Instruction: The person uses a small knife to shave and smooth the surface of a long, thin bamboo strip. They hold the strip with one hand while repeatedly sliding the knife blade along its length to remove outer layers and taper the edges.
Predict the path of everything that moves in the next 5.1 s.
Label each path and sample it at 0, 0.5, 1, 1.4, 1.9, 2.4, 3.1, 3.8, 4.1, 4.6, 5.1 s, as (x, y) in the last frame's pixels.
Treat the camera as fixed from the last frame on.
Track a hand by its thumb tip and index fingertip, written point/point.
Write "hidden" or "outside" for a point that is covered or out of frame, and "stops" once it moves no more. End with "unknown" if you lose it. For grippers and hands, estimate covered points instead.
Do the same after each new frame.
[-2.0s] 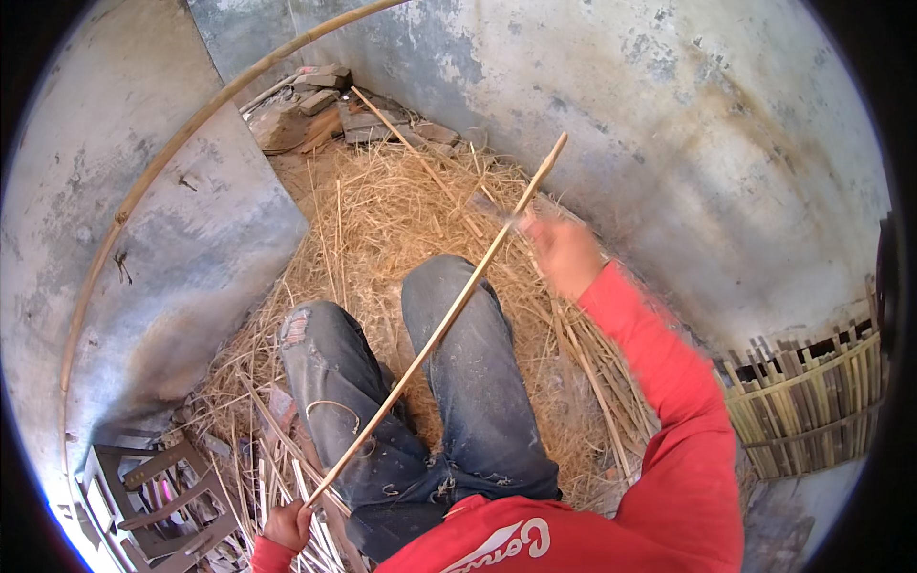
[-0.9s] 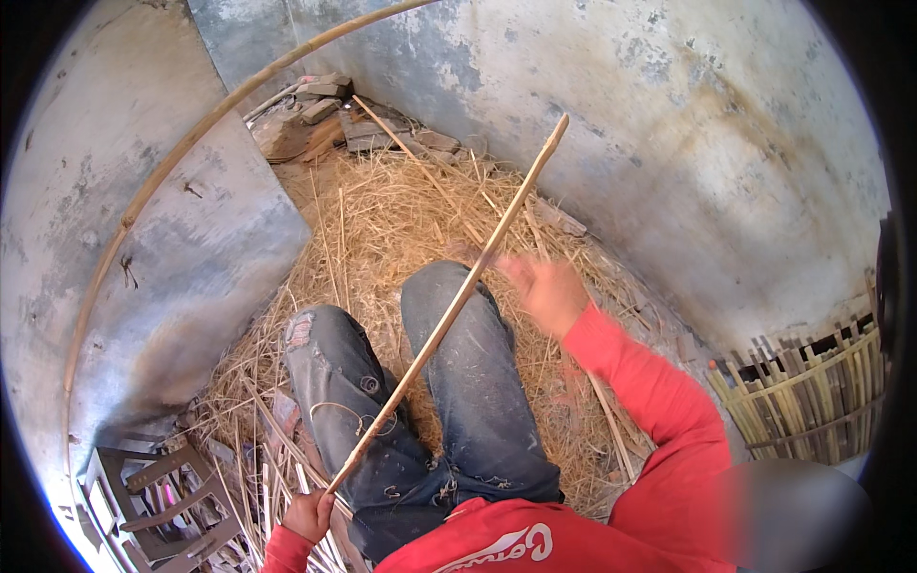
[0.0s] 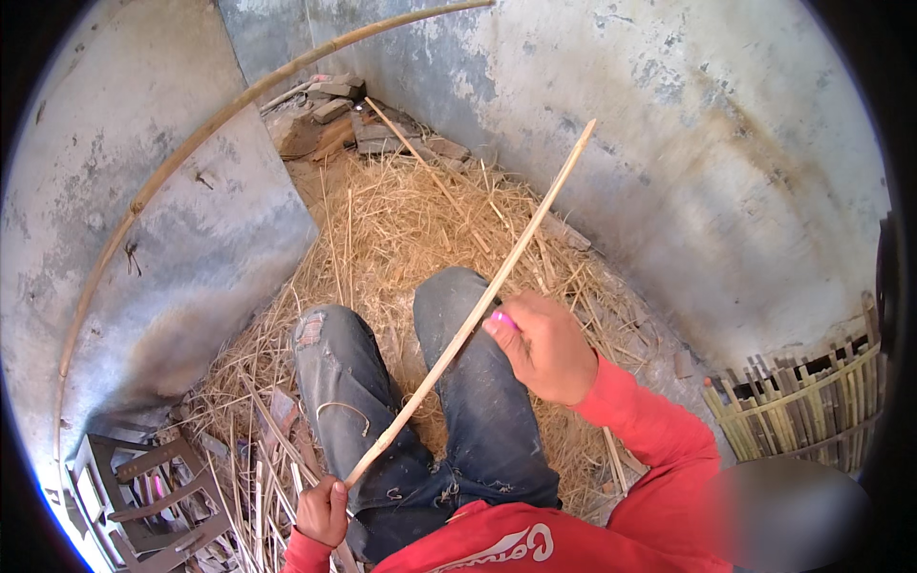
long thin bamboo strip: (473, 319) (479, 318) (462, 342) (470, 328) (465, 321) (458, 318) (461, 328) (491, 289) (507, 255) (449, 265) (445, 330)
small knife with pink handle: (497, 312) (465, 358) (595, 201) (507, 295) (530, 233) (541, 179) (570, 221) (569, 277) (510, 297) (580, 214) (593, 158)
left hand: (345, 483)/(339, 501) (353, 486)/(339, 500) (334, 501)/(319, 516) (340, 495)/(327, 511) (349, 496)/(343, 520) (335, 487)/(340, 519) (343, 499)/(344, 513) (401, 442)/(397, 448) (421, 419)/(416, 426) (368, 461)/(367, 468) (337, 515)/(327, 524)
right hand: (487, 326)/(502, 327) (466, 378)/(498, 376) (592, 203)/(603, 223) (510, 308)/(535, 325) (533, 240)/(548, 264) (538, 178)/(553, 204) (566, 223)/(578, 246) (530, 289)/(549, 297) (476, 337)/(498, 333) (531, 232)/(550, 242) (534, 176)/(560, 195)

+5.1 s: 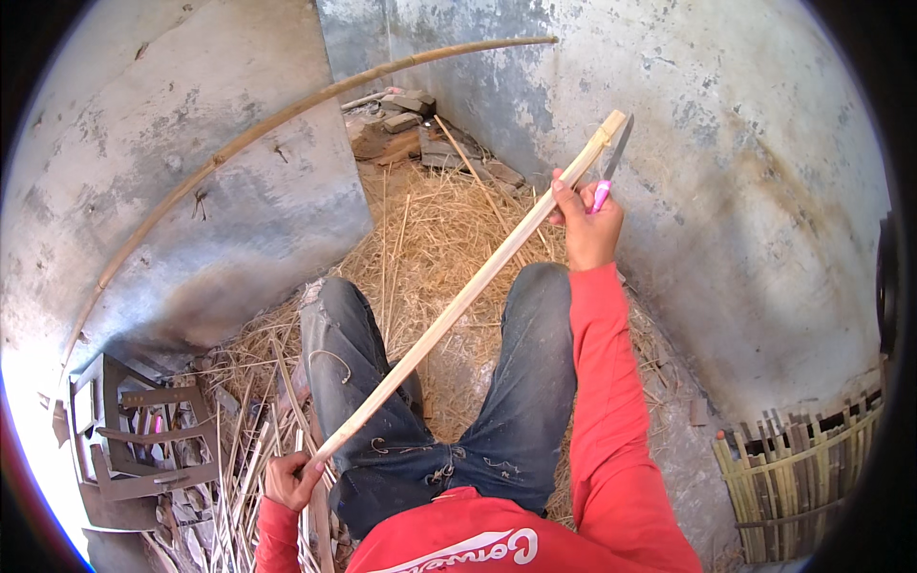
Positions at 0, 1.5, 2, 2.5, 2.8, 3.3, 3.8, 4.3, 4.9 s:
long thin bamboo strip: (464, 299) (449, 345) (420, 337) (445, 373) (398, 369) (400, 352) (406, 358) (409, 355) (410, 371)
small knife with pink handle: (610, 172) (701, 240) (577, 289) (530, 272) (632, 230) (447, 292) (447, 271) (500, 206) (566, 199)
left hand: (322, 466)/(309, 475) (417, 406)/(407, 410) (406, 404)/(400, 411) (422, 429)/(419, 438) (376, 421)/(374, 440) (385, 363)/(384, 394) (396, 359)/(397, 391) (394, 367)/(393, 399) (392, 392)/(393, 422)
right hand: (559, 182)/(580, 201) (638, 242)/(651, 289) (529, 300)/(548, 272) (534, 288)/(534, 288) (621, 247)/(626, 247) (447, 301)/(465, 314) (452, 280)/(478, 282) (499, 210)/(516, 237) (567, 202)/(570, 221)

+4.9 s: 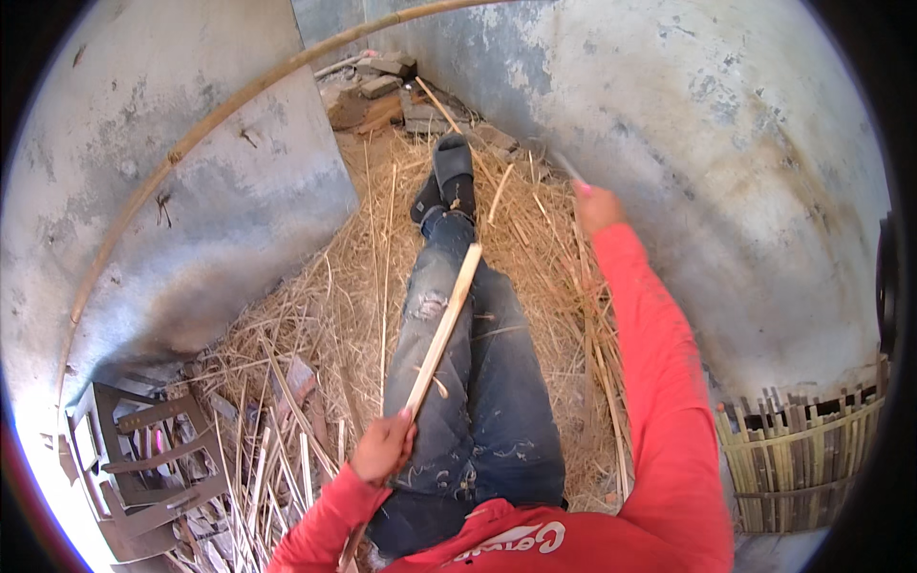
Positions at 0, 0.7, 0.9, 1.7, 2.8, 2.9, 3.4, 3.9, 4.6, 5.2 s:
long thin bamboo strip: (421, 384) (416, 389) (410, 395) (405, 396) (403, 405) (403, 406) (410, 403) (408, 399) (414, 384) (414, 348)
small knife with pink handle: (575, 176) (528, 221) (543, 219) (546, 218) (478, 264) (474, 262) (474, 273) (465, 286) (411, 389) (523, 220)
left hand: (405, 409)/(409, 439) (402, 414)/(404, 445) (393, 413)/(395, 445) (384, 417)/(380, 447) (382, 417)/(381, 449) (384, 417)/(382, 449) (390, 414)/(387, 448) (388, 407)/(383, 440) (393, 397)/(385, 429) (367, 409)/(377, 408)
right hand: (578, 181)/(578, 200) (530, 228)/(541, 246) (547, 223)/(558, 244) (542, 219)/(557, 237) (491, 265)/(499, 280) (489, 267)/(495, 283) (492, 274)/(492, 291) (473, 297)/(472, 309) (430, 389)/(433, 391) (503, 237)/(504, 260)

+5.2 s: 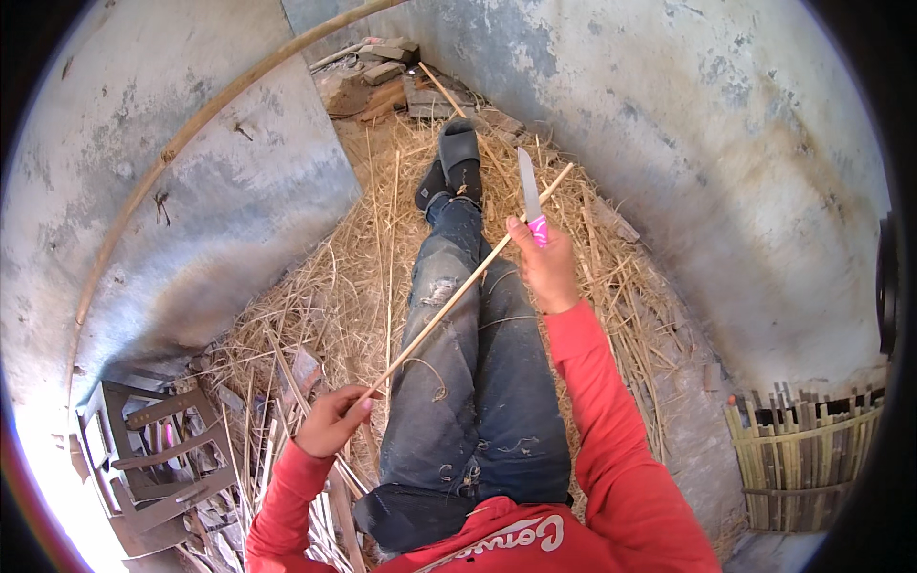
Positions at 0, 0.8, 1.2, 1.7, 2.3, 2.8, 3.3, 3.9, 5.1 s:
long thin bamboo strip: (418, 340) (432, 343) (435, 348) (442, 325) (448, 320) (472, 304) (466, 306) (471, 299) (446, 331)
small knife with pink handle: (533, 205) (522, 235) (483, 294) (478, 295) (459, 314) (554, 224) (505, 295) (452, 346) (563, 225)
left hand: (371, 401)/(381, 400) (395, 391)/(393, 387) (411, 388)/(404, 379) (368, 426)/(358, 408) (335, 448)/(330, 447) (359, 426)/(355, 417) (390, 402)/(384, 397) (401, 397)/(396, 390) (306, 449)/(303, 458)
right hand: (512, 222)/(514, 247) (532, 248)/(528, 265) (498, 303)/(507, 326) (488, 304)/(493, 322) (470, 324)/(479, 340) (562, 232)/(552, 252) (515, 307)/(513, 328) (465, 356)/(475, 369) (570, 233)/(565, 249)

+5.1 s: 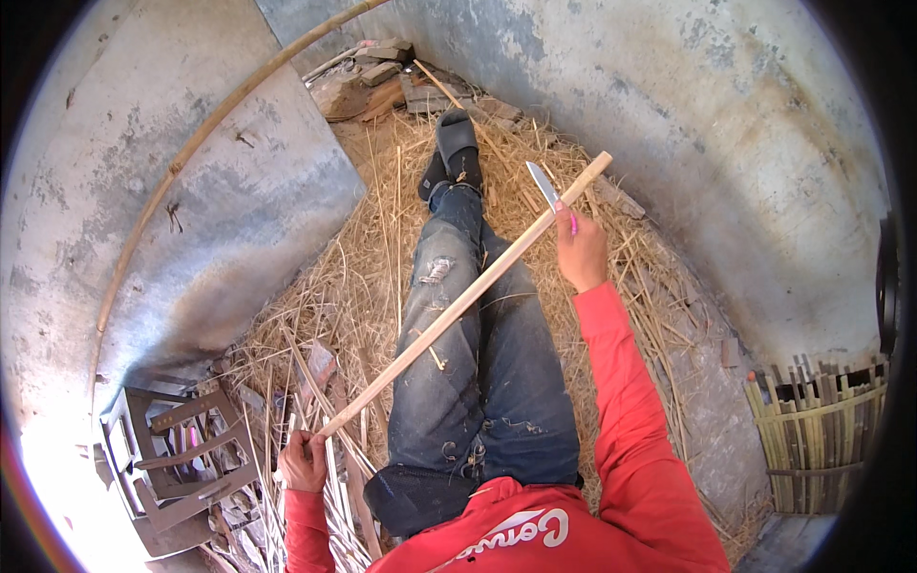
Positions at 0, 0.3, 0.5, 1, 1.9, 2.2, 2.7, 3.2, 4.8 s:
long thin bamboo strip: (450, 314) (449, 308) (451, 311) (471, 291) (462, 312) (443, 324) (464, 299) (486, 286) (474, 283)
small knife with pink handle: (553, 199) (552, 201) (493, 260) (471, 313) (524, 237) (546, 219) (447, 321) (461, 328) (439, 345)
left hand: (317, 434)/(315, 444) (329, 436)/(321, 448) (330, 438)/(323, 450) (377, 406)/(370, 420) (349, 425)/(339, 433) (324, 446)/(315, 450) (364, 414)/(359, 421) (407, 368)/(394, 385) (397, 382)/(381, 405)
right hand: (560, 206)/(559, 223) (558, 210)/(555, 227) (503, 267)/(515, 289) (479, 319)/(486, 343) (532, 243)/(537, 270) (552, 227)/(549, 247) (455, 328)/(472, 349) (469, 338)/(469, 359) (454, 350)/(466, 370)

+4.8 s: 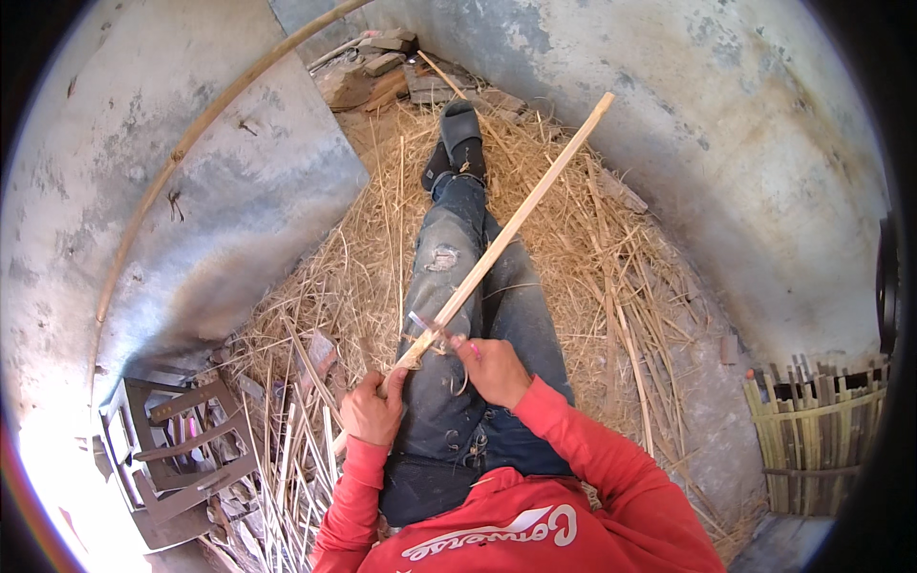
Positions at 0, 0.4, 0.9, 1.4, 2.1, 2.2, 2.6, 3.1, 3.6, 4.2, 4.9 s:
long thin bamboo strip: (479, 272) (491, 260) (466, 318) (450, 336) (402, 304) (388, 290) (428, 333) (421, 341) (423, 343) (419, 352) (423, 361)
small knife with pink handle: (443, 334) (452, 327) (510, 303) (561, 235) (490, 266) (489, 270) (444, 336) (495, 228) (497, 230) (518, 203) (502, 231)
left hand: (400, 370)/(383, 394) (412, 364)/(394, 376) (327, 439)/(315, 433) (402, 405)/(390, 392) (390, 374)/(382, 369) (379, 362)/(375, 363) (410, 369)/(406, 382) (404, 372)/(402, 389) (408, 374)/(405, 394) (389, 405)/(388, 428) (394, 414)/(394, 436)
right hand: (457, 339)/(469, 360) (465, 332)/(471, 356) (510, 300)/(511, 309) (532, 241)/(541, 249) (499, 283)/(505, 299) (495, 290)/(507, 306) (443, 346)/(469, 353) (492, 241)/(513, 256) (489, 249)/(510, 263) (518, 217)/(536, 237) (494, 250)/(519, 264)

